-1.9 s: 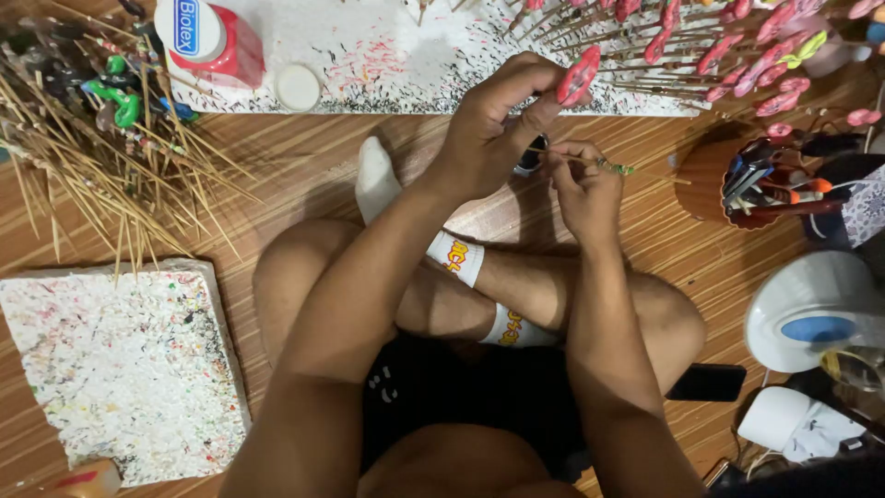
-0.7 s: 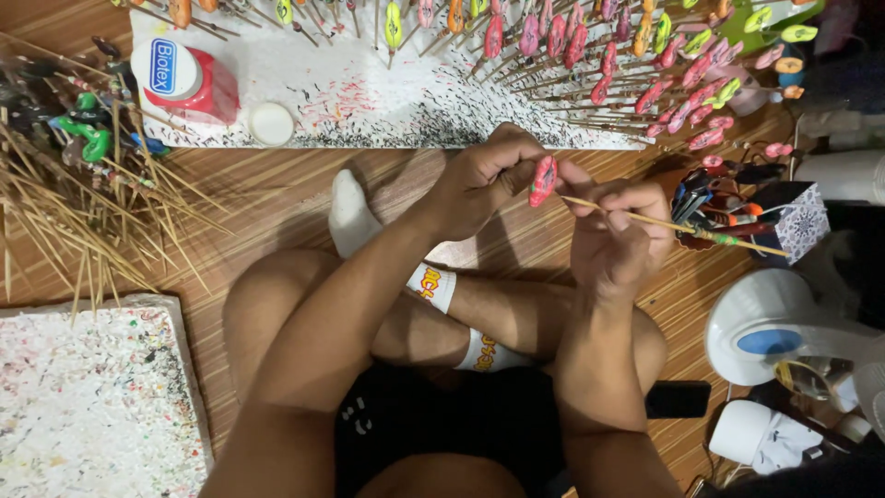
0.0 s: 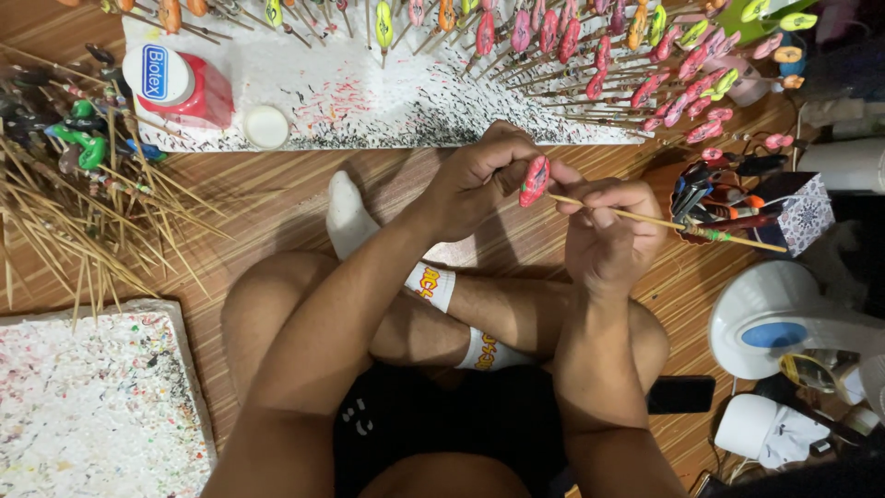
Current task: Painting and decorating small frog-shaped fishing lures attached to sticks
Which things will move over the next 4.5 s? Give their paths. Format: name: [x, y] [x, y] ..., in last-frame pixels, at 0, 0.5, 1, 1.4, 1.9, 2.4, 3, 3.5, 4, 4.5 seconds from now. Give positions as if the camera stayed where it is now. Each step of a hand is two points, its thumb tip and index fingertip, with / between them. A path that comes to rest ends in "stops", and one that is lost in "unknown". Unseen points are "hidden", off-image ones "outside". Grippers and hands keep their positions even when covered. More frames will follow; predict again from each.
long wooden painting stick with green band: [666, 223] [668, 222] [621, 201] [596, 171] [580, 168] [576, 160] [578, 153] [579, 154] [584, 160] [594, 170]
pink frog lure on a stick: [534, 180] [536, 181] [506, 61] [471, 21] [464, 14] [472, 14] [483, 37] [479, 36] [476, 29] [483, 19]
left hand: [531, 168]/[541, 191] [524, 168]/[535, 188] [498, 95]/[504, 80] [483, 60]/[480, 41] [464, 41]/[466, 27] [469, 38]/[473, 21] [473, 44]/[479, 30] [469, 43]/[473, 29] [466, 40]/[469, 23] [469, 47]/[472, 23]
right hand: [604, 209]/[598, 200] [617, 203]/[614, 188] [579, 142]/[569, 126] [548, 129]/[533, 114] [539, 129]/[526, 118] [538, 126]/[524, 116] [538, 115]/[525, 104] [537, 117]/[523, 106] [547, 129]/[544, 128] [556, 138]/[554, 134]

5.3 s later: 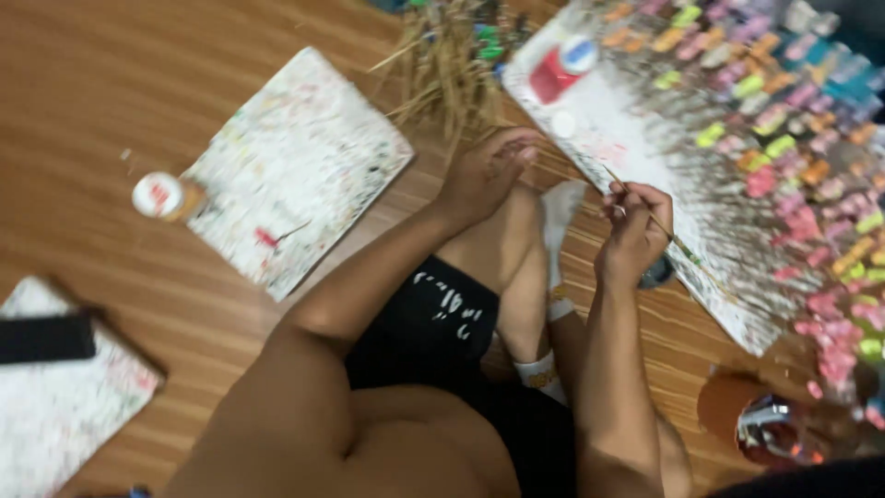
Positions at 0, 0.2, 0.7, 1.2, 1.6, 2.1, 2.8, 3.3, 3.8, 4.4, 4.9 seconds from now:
long wooden painting stick with green band: [669, 235] [582, 196] [493, 158] [581, 152] [733, 287] [700, 313] [705, 313] [712, 315] [712, 316] [696, 309] [756, 336]
pink frog lure on a stick: [265, 238] [265, 238] [266, 234] [295, 133] [743, 103] outside outside outside outside outside outside
small jar of black paint: [657, 271] [657, 271] [657, 271] [657, 271] [657, 271] [677, 273] [704, 275] [740, 279] [769, 283] [781, 272] [881, 251]
left hand: [536, 157]/[538, 135] [430, 194]/[425, 181] [325, 230]/[290, 227] [344, 158]/[364, 150] [659, 155]/[691, 145] [767, 236]/[779, 231] [770, 230]/[791, 220] [767, 235]/[790, 229] [758, 239]/[769, 232] [755, 246]/[763, 251] [755, 251]/[766, 252]
right hand: [636, 193]/[635, 186] [516, 164]/[511, 156] [429, 154]/[423, 148] [535, 115]/[528, 105] [723, 238]/[711, 224] [682, 278]/[740, 275] [690, 275]/[736, 266] [707, 276]/[751, 276] [707, 280]/[751, 280] [684, 279]/[730, 272] [743, 307]/[730, 293]

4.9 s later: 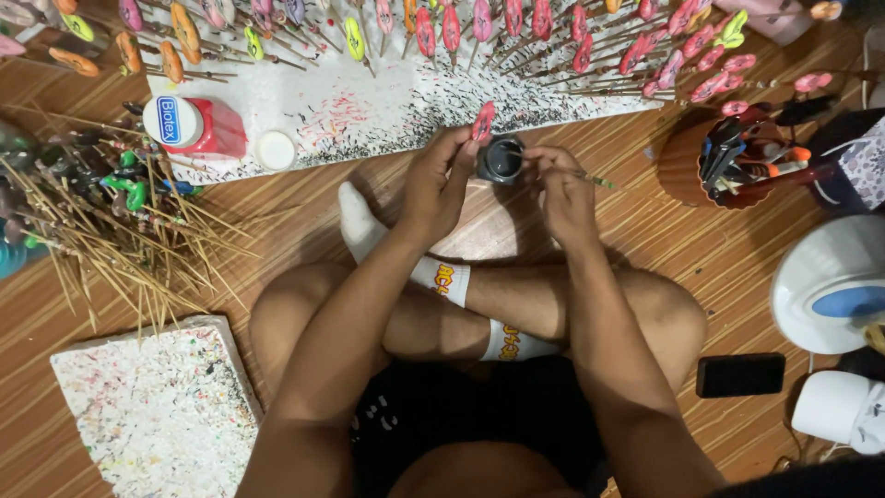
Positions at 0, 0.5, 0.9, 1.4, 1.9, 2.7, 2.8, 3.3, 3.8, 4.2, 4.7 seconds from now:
long wooden painting stick with green band: [584, 176] [572, 165] [573, 164] [627, 152] [654, 193] [641, 206] [640, 206] [645, 207] [634, 164] [576, 157] [573, 157]
pink frog lure on a stick: [483, 122] [477, 112] [480, 114] [494, 118] [508, 149] [507, 157] [507, 158] [504, 159] [494, 114] [475, 101] [492, 111]
left hand: [473, 147]/[485, 132] [468, 141]/[484, 127] [475, 142]/[488, 130] [482, 143]/[494, 140] [502, 164]/[512, 167] [507, 166]/[519, 173] [507, 167]/[519, 174] [504, 167]/[515, 173] [473, 139]/[500, 144] [461, 129]/[487, 122] [474, 136]/[489, 119]
right hand: [548, 161]/[527, 157] [535, 160]/[528, 158] [532, 160]/[525, 160] [583, 144]/[577, 140] [606, 164]/[591, 151] [576, 175]/[572, 165] [574, 177]/[573, 166] [567, 180]/[565, 175] [584, 139]/[579, 135] [539, 155]/[535, 151] [537, 155]/[533, 149]

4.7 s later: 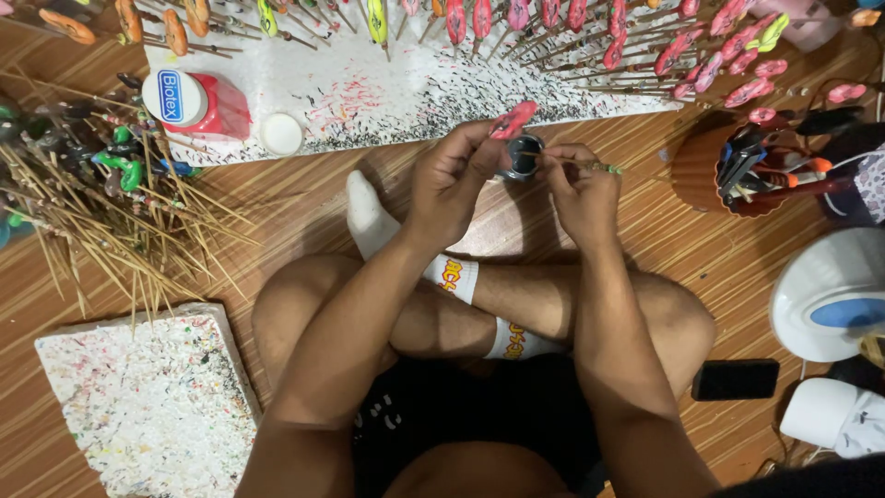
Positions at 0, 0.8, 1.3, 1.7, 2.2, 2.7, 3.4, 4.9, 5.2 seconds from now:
long wooden painting stick with green band: [589, 166] [668, 211] [663, 212] [663, 209] [678, 204] [605, 186] [556, 167] [590, 157] [600, 159]
pink frog lure on a stick: [514, 120] [524, 193] [522, 195] [521, 196] [541, 154] [415, 45] [394, 31] [398, 21] [398, 23]
left hand: [495, 146]/[511, 129] [516, 178]/[537, 181] [516, 179]/[538, 180] [516, 179]/[535, 180] [514, 165]/[525, 150] [401, 88]/[399, 66] [385, 64]/[388, 46] [393, 61]/[383, 32] [414, 71]/[402, 60]
right hand: [551, 162]/[547, 156] [601, 214]/[594, 209] [593, 213]/[584, 209] [594, 210]/[587, 205] [635, 165]/[623, 145] [552, 131]/[534, 112] [518, 128]/[502, 111] [556, 125]/[543, 108] [560, 119]/[563, 113]

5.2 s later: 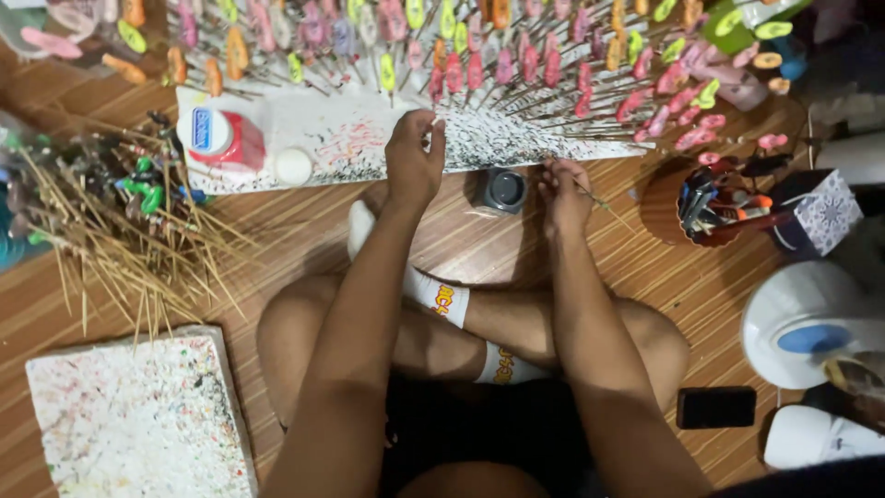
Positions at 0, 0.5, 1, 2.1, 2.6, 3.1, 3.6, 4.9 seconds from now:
long wooden painting stick with green band: [595, 199] [597, 199] [607, 194] [598, 200] [601, 200] [612, 200] [549, 227] [125, 374]
left hand: [441, 122]/[431, 114] [470, 163]/[463, 143] [474, 171]/[469, 149] [474, 177]/[467, 154] [475, 180]/[469, 156] [474, 169]/[469, 151] [438, 219]/[438, 210] outside/[130, 494]
right hand: [558, 166]/[560, 161] [557, 165]/[557, 169] [570, 166]/[564, 171] [569, 167]/[570, 164] [572, 168]/[571, 167] [582, 167]/[580, 163] [483, 212]/[480, 206] [104, 417]/[108, 419]

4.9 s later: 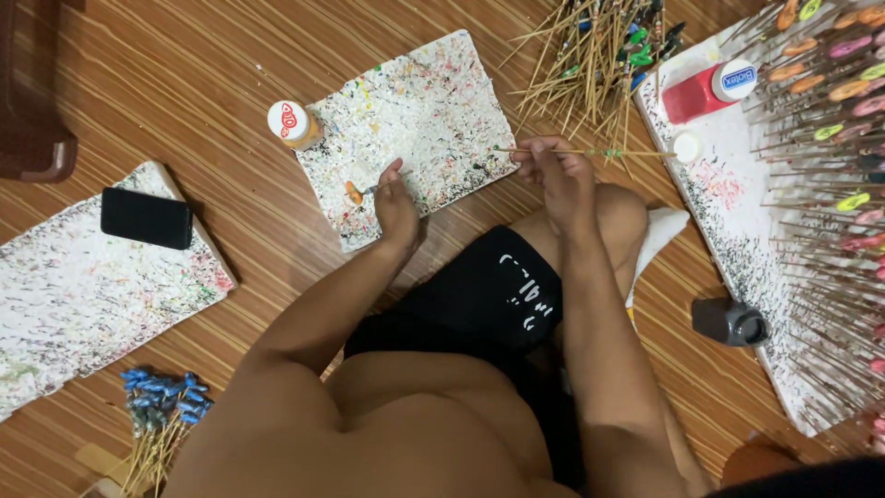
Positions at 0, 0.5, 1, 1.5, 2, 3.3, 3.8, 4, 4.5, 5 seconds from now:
long wooden painting stick with green band: [586, 152] [665, 172] [867, 365] outside [846, 475] outside outside outside outside outside
orange frog lure on a stick: [354, 194] [399, 149] [810, 231] outside outside outside outside outside outside outside
left hand: [397, 177]/[407, 160] [427, 151]/[434, 124] [821, 245]/[870, 230] outside outside outside outside outside outside outside
right hand: [537, 145]/[526, 144] [619, 139]/[604, 133] [857, 327]/[844, 304] [833, 453]/[829, 438] [827, 434]/[814, 422] outside outside outside outside outside

